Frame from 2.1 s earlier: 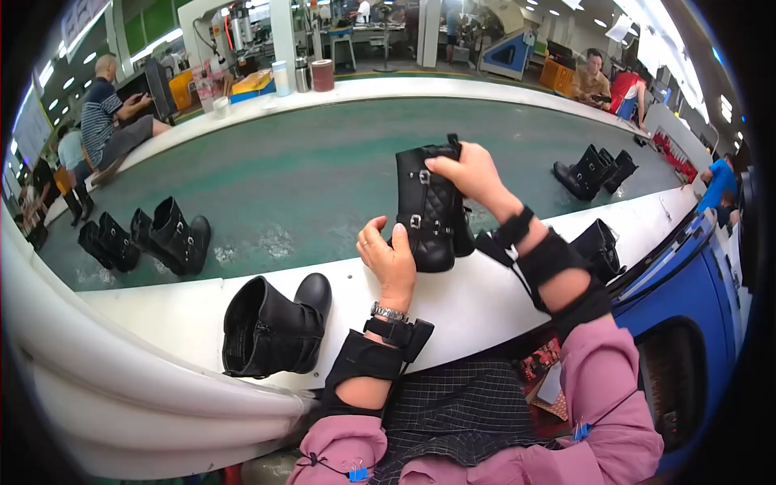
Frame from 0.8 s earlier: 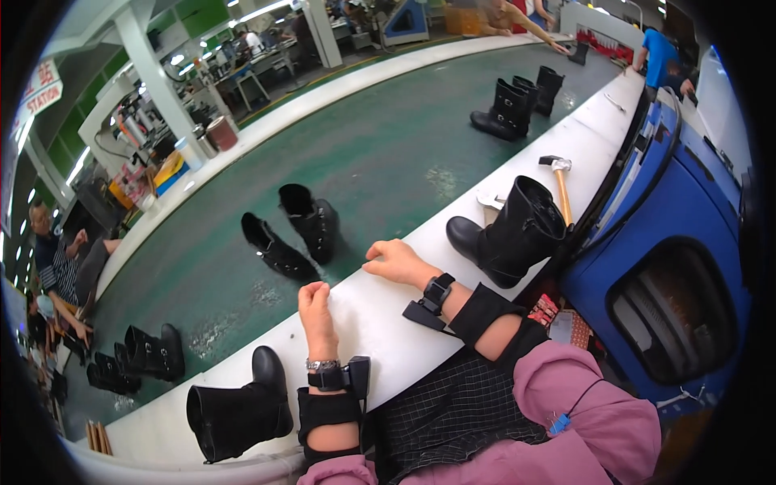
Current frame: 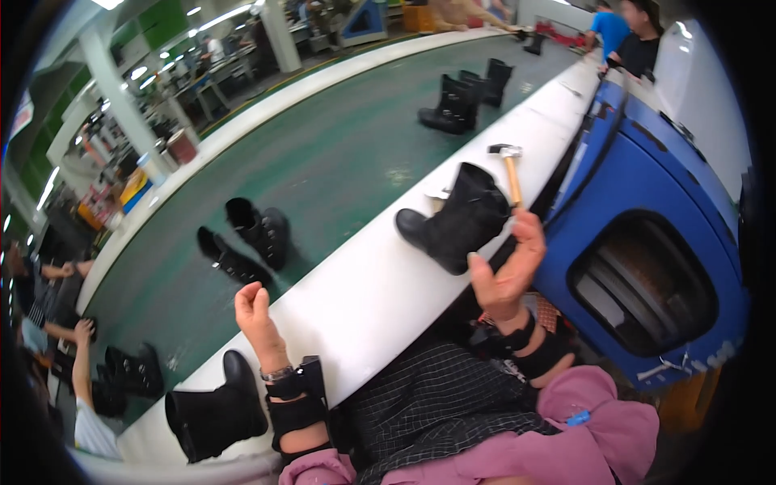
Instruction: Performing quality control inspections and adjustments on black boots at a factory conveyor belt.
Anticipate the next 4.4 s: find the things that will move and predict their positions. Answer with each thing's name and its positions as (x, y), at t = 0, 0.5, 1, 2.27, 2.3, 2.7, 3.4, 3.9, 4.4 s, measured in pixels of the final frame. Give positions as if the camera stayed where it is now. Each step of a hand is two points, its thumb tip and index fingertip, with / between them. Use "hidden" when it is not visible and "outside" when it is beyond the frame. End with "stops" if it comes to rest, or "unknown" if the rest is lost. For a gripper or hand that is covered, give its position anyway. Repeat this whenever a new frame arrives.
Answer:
black buckled boot: (218, 412) (222, 401) (240, 378) (354, 309) (353, 310) (338, 310) (338, 309) (274, 281) (293, 281)
black buckled boot: (458, 223) (459, 222) (449, 227) (383, 288) (383, 289) (369, 288) (368, 285) (326, 246) (366, 240)
left hand: (262, 290)/(260, 285) (202, 399)/(167, 388) (213, 365)/(204, 365) (332, 282)/(332, 283) (327, 282)/(326, 280) (305, 279)/(297, 265) (308, 288)/(320, 272) (260, 294)/(271, 275) (289, 326)/(293, 309)
right hand: (478, 256)/(522, 219) (455, 249)/(457, 233) (437, 265)/(441, 245) (387, 266)/(380, 254) (386, 268)/(379, 248) (358, 264)/(354, 232) (355, 266)/(342, 250) (350, 237)/(332, 250) (402, 259)/(380, 261)

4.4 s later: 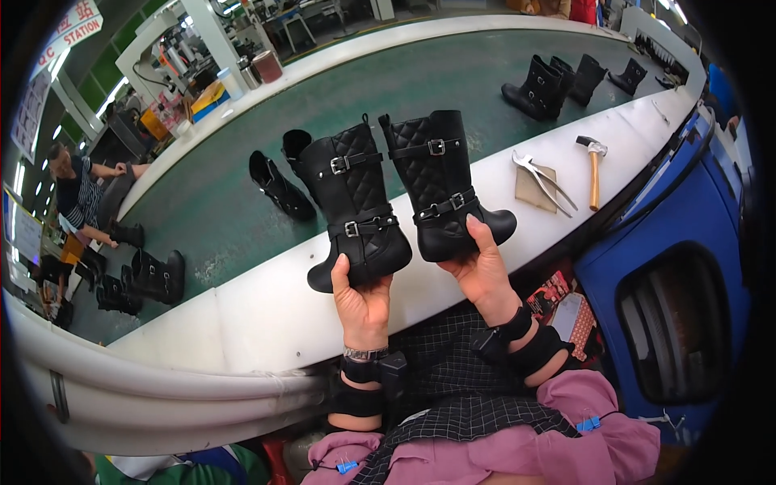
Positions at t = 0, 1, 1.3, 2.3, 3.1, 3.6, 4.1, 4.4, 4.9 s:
black buckled boot: (356, 212) (364, 223) (366, 220) (310, 236) (273, 289) (271, 299) stops
black buckled boot: (441, 188) (444, 199) (447, 201) (431, 230) (473, 298) (457, 286) (460, 283) (441, 287) (441, 290)
left hand: (340, 256)/(348, 241) (351, 265)/(360, 249) (355, 269)/(359, 252) (296, 261)/(324, 242) (276, 317)/(307, 301) (350, 309)/(369, 298) (469, 230)/(455, 218) (469, 243)/(443, 224) (464, 251)/(450, 230)
right hand: (473, 216)/(449, 214) (471, 228)/(448, 226) (472, 231)/(450, 224) (476, 228)/(439, 223) (474, 250)/(419, 255) (465, 241)/(417, 250) (481, 253)/(474, 234) (537, 198)/(546, 176) (546, 176)/(546, 177)

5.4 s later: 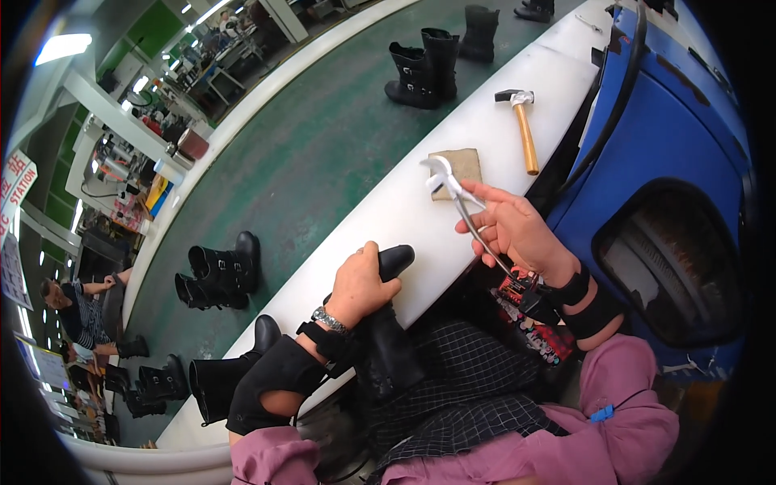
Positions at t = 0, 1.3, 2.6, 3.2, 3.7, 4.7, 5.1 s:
black buckled boot: (384, 325) (346, 290) (265, 228) (270, 225) (266, 230) (396, 228) (420, 191)
silver metal pliers: (461, 200) (469, 166) (511, 206) stops
left hand: (394, 279)/(373, 262) (324, 243)/(314, 226) (334, 255)/(373, 277) (336, 268)/(315, 238) (314, 305)/(290, 274) (309, 247)/(312, 245) (311, 245)/(313, 243)
right hand: (479, 225)/(452, 203) (484, 188)/(472, 162) (325, 264)/(335, 223) (333, 259)/(333, 209) (330, 259)/(320, 210) (422, 243)/(428, 215) (441, 203)/(448, 184)

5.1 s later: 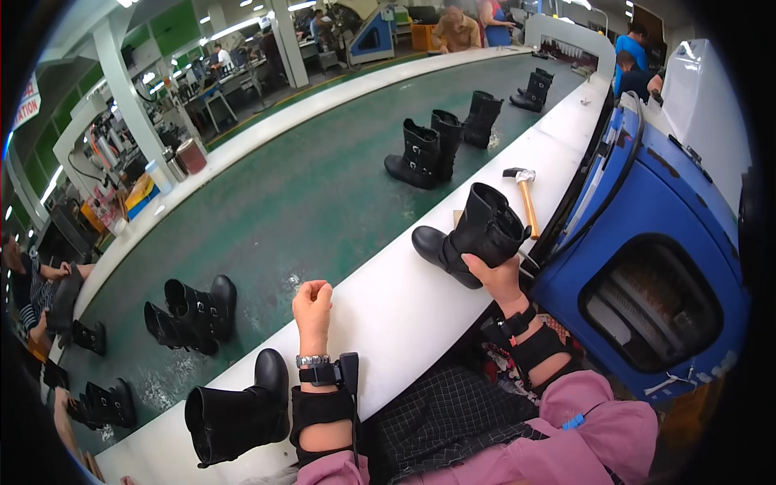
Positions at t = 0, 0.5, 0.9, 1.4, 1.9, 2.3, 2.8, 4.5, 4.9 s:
left hand: (326, 285)/(325, 285) (328, 287)/(329, 286) (327, 286)/(329, 288) (317, 297)/(320, 298) (318, 297)/(321, 298) (319, 295)/(323, 297) (320, 300)/(322, 302) (328, 284)/(332, 286) (327, 280)/(331, 281)
right hand: (468, 257)/(474, 241) (503, 292)/(536, 258) (398, 288)/(449, 227) (560, 413)/(525, 404) (573, 380)/(541, 386) (553, 396)/(526, 391) (575, 393)/(514, 392) (368, 156)/(384, 199) (336, 240)/(349, 249)

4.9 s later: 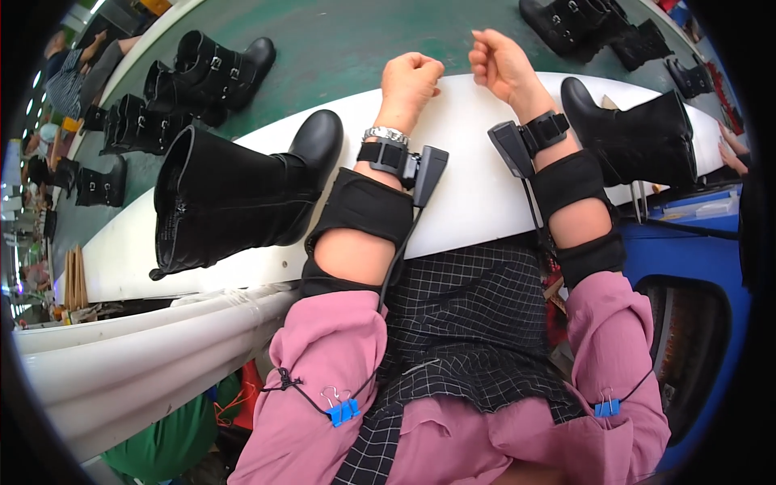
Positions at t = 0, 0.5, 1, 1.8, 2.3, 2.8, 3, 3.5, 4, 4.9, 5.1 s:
left hand: (436, 67)/(438, 71) (433, 72)/(434, 78) (418, 69)/(421, 75) unknown
right hand: (471, 28)/(483, 46) (460, 46)/(465, 65) (450, 48)/(449, 66) (455, 53)/(460, 73) (460, 58)/(465, 78) (457, 55)/(463, 76) (455, 56)/(461, 77) (454, 56)/(461, 77) (451, 55)/(460, 76) stops

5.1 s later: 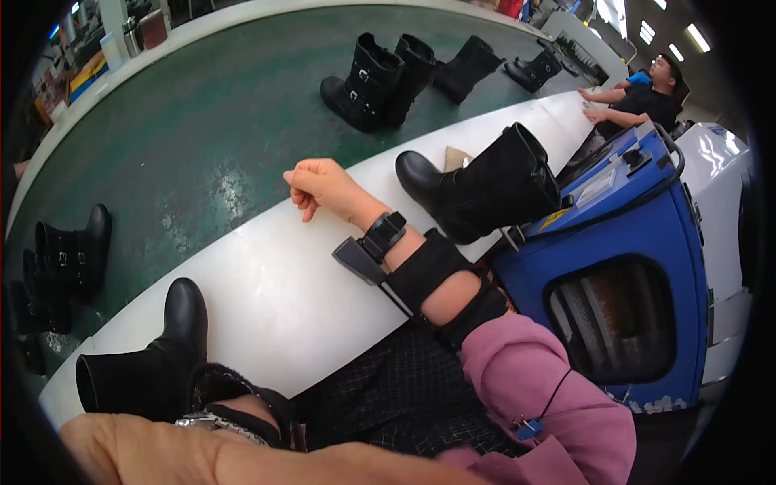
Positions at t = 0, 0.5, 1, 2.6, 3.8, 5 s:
black buckled boot: (361, 84) (361, 84) (361, 84) (361, 84) (361, 84) (225, 280)
right hand: (288, 176)/(299, 195) (289, 172)/(302, 191) (292, 172)/(303, 190) (287, 180)/(298, 199) (346, 133)/(370, 123) (381, 108)/(419, 89)

